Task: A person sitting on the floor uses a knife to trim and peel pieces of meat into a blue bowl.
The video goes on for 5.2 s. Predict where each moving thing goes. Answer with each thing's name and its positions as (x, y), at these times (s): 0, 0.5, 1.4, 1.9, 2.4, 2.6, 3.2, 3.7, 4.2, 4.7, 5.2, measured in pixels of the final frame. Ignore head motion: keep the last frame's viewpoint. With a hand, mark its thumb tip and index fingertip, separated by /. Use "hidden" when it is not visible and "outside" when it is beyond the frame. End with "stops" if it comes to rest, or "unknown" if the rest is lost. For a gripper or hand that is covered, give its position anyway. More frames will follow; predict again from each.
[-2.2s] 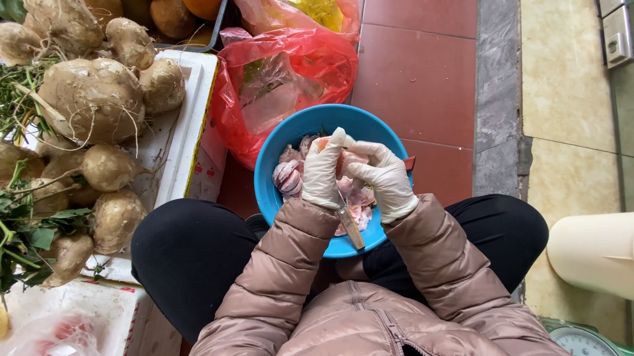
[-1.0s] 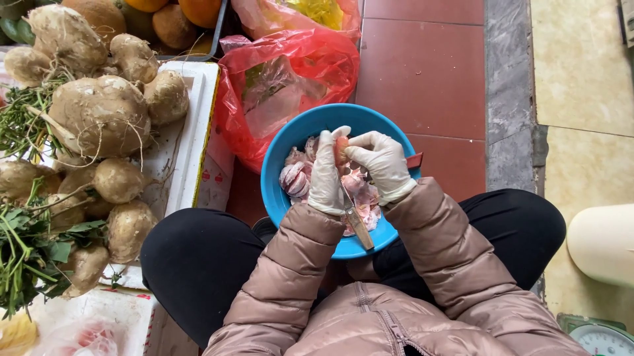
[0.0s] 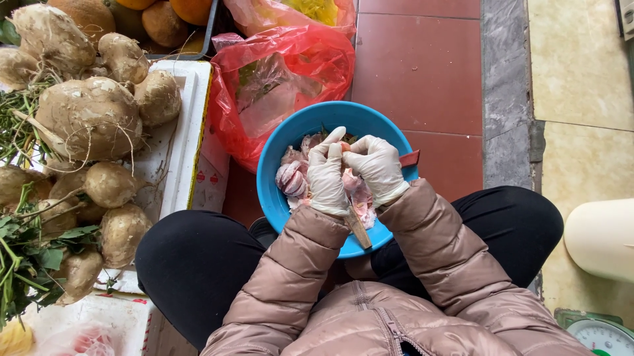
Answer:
small peeled pink-red piece of flesh: (345, 149) (339, 149) (342, 156) (347, 159) (349, 161) (349, 159) (354, 154) (349, 154) stops
left hand: (339, 140)/(339, 131) (339, 144)/(334, 130) (336, 136)/(336, 135) (345, 141)/(342, 139) (355, 139)/(352, 138) (348, 140)/(345, 141) (351, 143)/(349, 135) (345, 138)/(343, 138) (337, 135)/(334, 138) stops
right hand: (341, 156)/(344, 152) (340, 159)/(343, 157) (347, 149)/(349, 147) (352, 153)/(354, 148) (357, 154)/(360, 149) (357, 152)/(359, 150) (357, 154)/(357, 149) (356, 156)/(355, 148) (349, 160)/(353, 151) (346, 162)/(352, 155) (349, 162)/(352, 143)

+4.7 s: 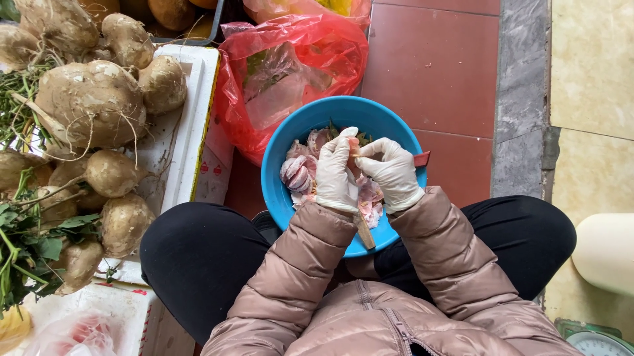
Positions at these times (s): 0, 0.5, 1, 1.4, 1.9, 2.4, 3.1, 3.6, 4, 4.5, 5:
small peeled pink-red piece of flesh: (354, 149) (351, 150) (345, 151) (347, 151) (343, 151) (348, 151) (347, 150) (340, 152) (351, 159) (347, 159) (338, 158)
left hand: (346, 132)/(342, 134) (343, 132)/(340, 134) (335, 134)/(336, 136) (336, 128)/(337, 128) (331, 134)/(338, 122) (337, 130)/(339, 129) (333, 128)/(335, 128) (329, 131)/(340, 119) (346, 133)/(353, 120) (339, 127)/(354, 124) (318, 129)/(343, 118)
right hand: (353, 160)/(359, 153) (356, 160)/(360, 141) (369, 153)/(373, 154) (357, 164)/(357, 163) (373, 157)/(375, 154) (362, 162)/(362, 159) (355, 164)/(357, 161) (360, 180)/(366, 176) (354, 163)/(355, 138) (364, 152)/(369, 116) (344, 219)/(344, 186)

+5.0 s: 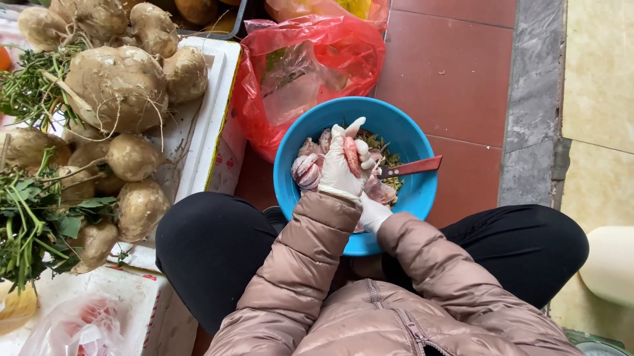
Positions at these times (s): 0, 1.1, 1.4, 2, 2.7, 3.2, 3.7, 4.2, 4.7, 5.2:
small peeled pink-red piece of flesh: (352, 156) (349, 143) (355, 144) (373, 148) (355, 142) (121, 270) outside outside outside (80, 345)
wooden-handled knife: hidden (380, 187) (378, 181) (392, 145) (412, 162) (341, 185) (360, 186) (374, 200) (370, 200) (364, 197)
left hand: (333, 126)/(358, 117) (328, 118)/(349, 111) (339, 120)/(357, 118) (355, 114)/(375, 117) (337, 108)/(360, 109) (69, 248)/(93, 230) (43, 354)/(42, 344) (37, 343)/(36, 349) (34, 353)/(42, 351) (48, 347)/(57, 346)
right hand: (352, 219)/(352, 186) (377, 203)/(382, 162) (374, 196)/(380, 156) (399, 165)/(398, 138) (405, 169)/(409, 140) (339, 190)/(338, 188) (354, 187)/(360, 190) (355, 190)/(361, 187) (356, 195)/(356, 192) (353, 196)/(355, 190)

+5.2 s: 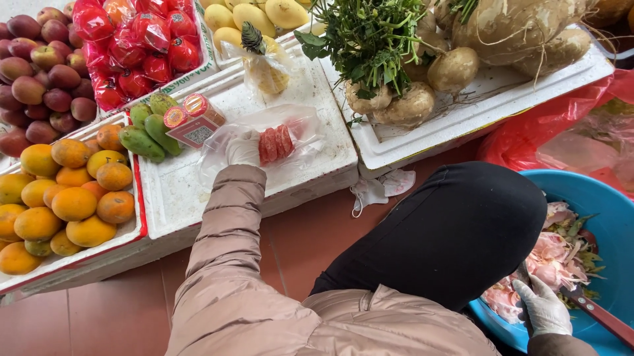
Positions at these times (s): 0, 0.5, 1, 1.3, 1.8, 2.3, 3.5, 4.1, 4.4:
small peeled pink-red piece of flesh: (263, 148) (247, 138) (249, 137) (252, 137) (253, 139) (265, 148) stops
wooden-handled knife: (525, 292) (552, 237) (552, 245) (549, 248) (544, 249) (593, 265) outside outside outside
left hand: (253, 131)/(253, 135) (242, 134)/(242, 131) (240, 126)/(234, 133) (240, 127)/(238, 130) (248, 134)/(247, 131) (218, 147)/(222, 148) (543, 241)/(548, 234) (552, 236)/(544, 223) (558, 237)/(564, 221)
right hand: (518, 280)/(523, 277) (551, 246)/(557, 230) (549, 254)/(558, 237) (547, 256)/(555, 242) (542, 259)/(551, 244) (597, 252)/(602, 231) outside outside outside

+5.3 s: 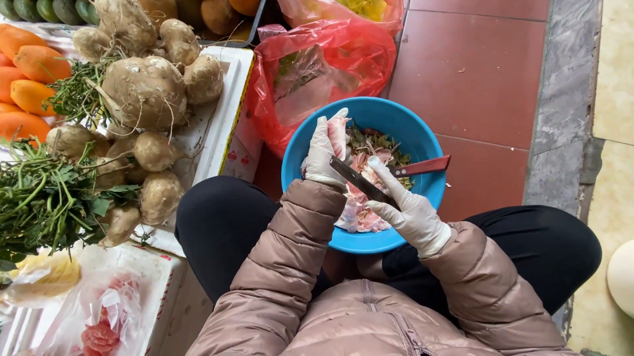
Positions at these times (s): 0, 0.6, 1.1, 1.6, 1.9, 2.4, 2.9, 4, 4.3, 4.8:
wooden-handled knife: (374, 193) (375, 182) (380, 183) (387, 164) (389, 165) (410, 162) (416, 162) (389, 193) (386, 181) (393, 174)
pink piece of flesh with white membrane: (338, 136) (344, 136) (353, 140) (368, 169) (371, 168) (375, 167) (372, 172) (360, 143) (363, 143) (354, 148)
left hand: (321, 107)/(338, 108) (324, 118)/(334, 111) (342, 125)/(352, 123) (353, 132)/(362, 130) (381, 139)/(379, 137) (385, 131)/(393, 149) (377, 143)/(405, 153) (340, 115)/(368, 136) (349, 119)/(364, 134) (344, 117)/(365, 126)
right hand: (366, 204)/(370, 161) (360, 191)/(372, 146) (368, 192)/(380, 147) (381, 179)/(396, 136) (374, 173)/(382, 138) (416, 156)/(403, 142) (415, 143)/(407, 168) (377, 204)/(388, 159) (371, 185)/(385, 139) (377, 183)/(393, 134)

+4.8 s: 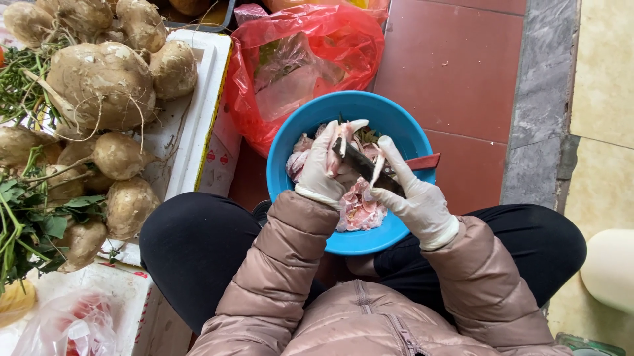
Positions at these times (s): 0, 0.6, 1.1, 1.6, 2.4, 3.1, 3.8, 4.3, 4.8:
wooden-handled knife: (380, 178) (377, 163) (411, 160) (386, 180) (398, 166) (384, 163) (410, 163) (409, 166) hidden
pink piece of flesh with white membrane: (337, 148) (357, 169) (357, 164) (354, 163) (363, 159) (364, 169) (374, 163) (379, 152) (352, 147)
left hand: (325, 114)/(348, 124) (352, 123)/(363, 147) (352, 134)/(380, 145) (350, 116)/(367, 144) (340, 132)/(374, 154) (368, 137)/(370, 137) (367, 133)/(391, 144) (395, 151)/(390, 143) (328, 122)/(356, 115)
right hand: (363, 187)/(379, 134) (358, 176)/(363, 133) (407, 150)/(397, 152) (372, 190)/(383, 144) (402, 161)/(388, 139) (374, 174)/(381, 138) (416, 157)/(396, 141) (415, 161)/(397, 144) (356, 186)/(370, 167)

